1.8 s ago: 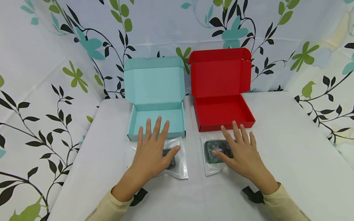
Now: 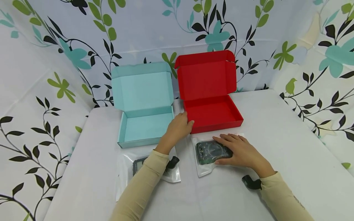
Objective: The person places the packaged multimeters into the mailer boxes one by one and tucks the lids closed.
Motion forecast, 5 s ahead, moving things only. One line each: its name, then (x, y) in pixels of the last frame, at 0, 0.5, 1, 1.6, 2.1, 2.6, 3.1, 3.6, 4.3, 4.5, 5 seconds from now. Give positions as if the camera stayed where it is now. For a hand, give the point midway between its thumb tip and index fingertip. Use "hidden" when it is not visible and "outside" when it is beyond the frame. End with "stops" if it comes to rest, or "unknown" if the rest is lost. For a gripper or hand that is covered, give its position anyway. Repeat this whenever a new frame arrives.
red mailer box: (209, 93) (208, 94) (208, 93) (211, 95) (212, 98) (212, 101) (212, 105) (212, 109) (213, 112) stops
large green multimeter in plastic bag: (215, 151) (215, 151) (215, 151) (217, 152) (216, 159) (220, 159) (219, 149) (217, 140) (212, 130) stops
left hand: (187, 118) (187, 120) (187, 118) (185, 118) (181, 129) (181, 133) (180, 140) (179, 146) (178, 148) stops

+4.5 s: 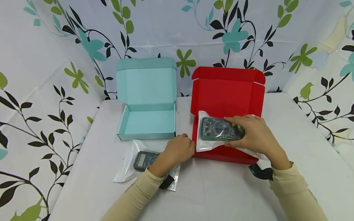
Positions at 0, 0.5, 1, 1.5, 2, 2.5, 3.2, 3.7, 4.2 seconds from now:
large green multimeter in plastic bag: (223, 130) (223, 130) (221, 131) (219, 132) (219, 132) (216, 135) stops
right hand: (223, 132) (222, 132) (220, 133) (219, 134) (218, 134) (216, 136) (215, 138) stops

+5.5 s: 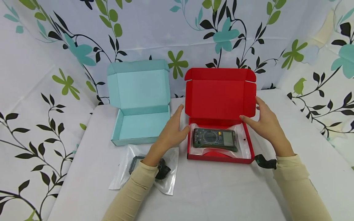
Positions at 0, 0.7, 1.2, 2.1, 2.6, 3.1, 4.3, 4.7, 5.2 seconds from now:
red mailer box: (220, 115) (220, 115) (221, 116) (222, 118) (222, 119) (222, 122) (221, 126) stops
left hand: (183, 115) (186, 115) (187, 115) (188, 115) (188, 113) (188, 114) (185, 120) stops
right hand: (243, 107) (248, 105) (246, 105) (250, 102) (255, 100) (255, 100) (253, 103) (253, 106) (251, 111)

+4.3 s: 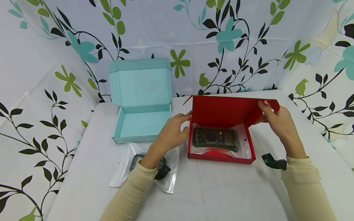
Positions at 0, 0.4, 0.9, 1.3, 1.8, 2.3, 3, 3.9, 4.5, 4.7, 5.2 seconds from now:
red mailer box: (223, 125) (223, 126) (223, 128) (223, 128) (224, 130) (224, 131) (223, 135) (224, 136) stops
left hand: (187, 119) (187, 120) (186, 121) (187, 123) (185, 128) (184, 128) (181, 124) (189, 125) (189, 128) (189, 130) (189, 135)
right hand: (255, 103) (255, 106) (253, 111) (253, 113) (252, 116) (252, 120) (252, 126) (252, 129) (263, 127) (263, 131) (263, 136)

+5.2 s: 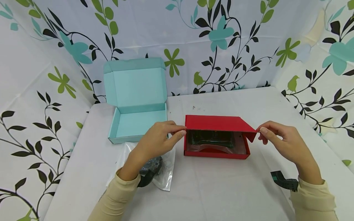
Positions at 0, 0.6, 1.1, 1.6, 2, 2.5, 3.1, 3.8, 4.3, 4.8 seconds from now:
left hand: (183, 132) (182, 136) (181, 138) (181, 141) (178, 145) (175, 145) (176, 147) (177, 149) stops
right hand: (256, 131) (254, 135) (253, 137) (251, 139) (251, 140) (250, 142) (249, 143) (249, 147) stops

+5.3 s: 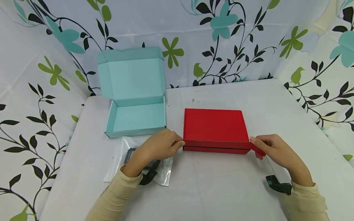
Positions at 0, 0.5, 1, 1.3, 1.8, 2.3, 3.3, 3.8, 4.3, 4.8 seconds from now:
left hand: (177, 148) (178, 148) (180, 147) (181, 146) (183, 150) (184, 151) (180, 156) stops
right hand: (248, 146) (248, 146) (246, 145) (247, 145) (248, 151) (248, 151) (246, 155) stops

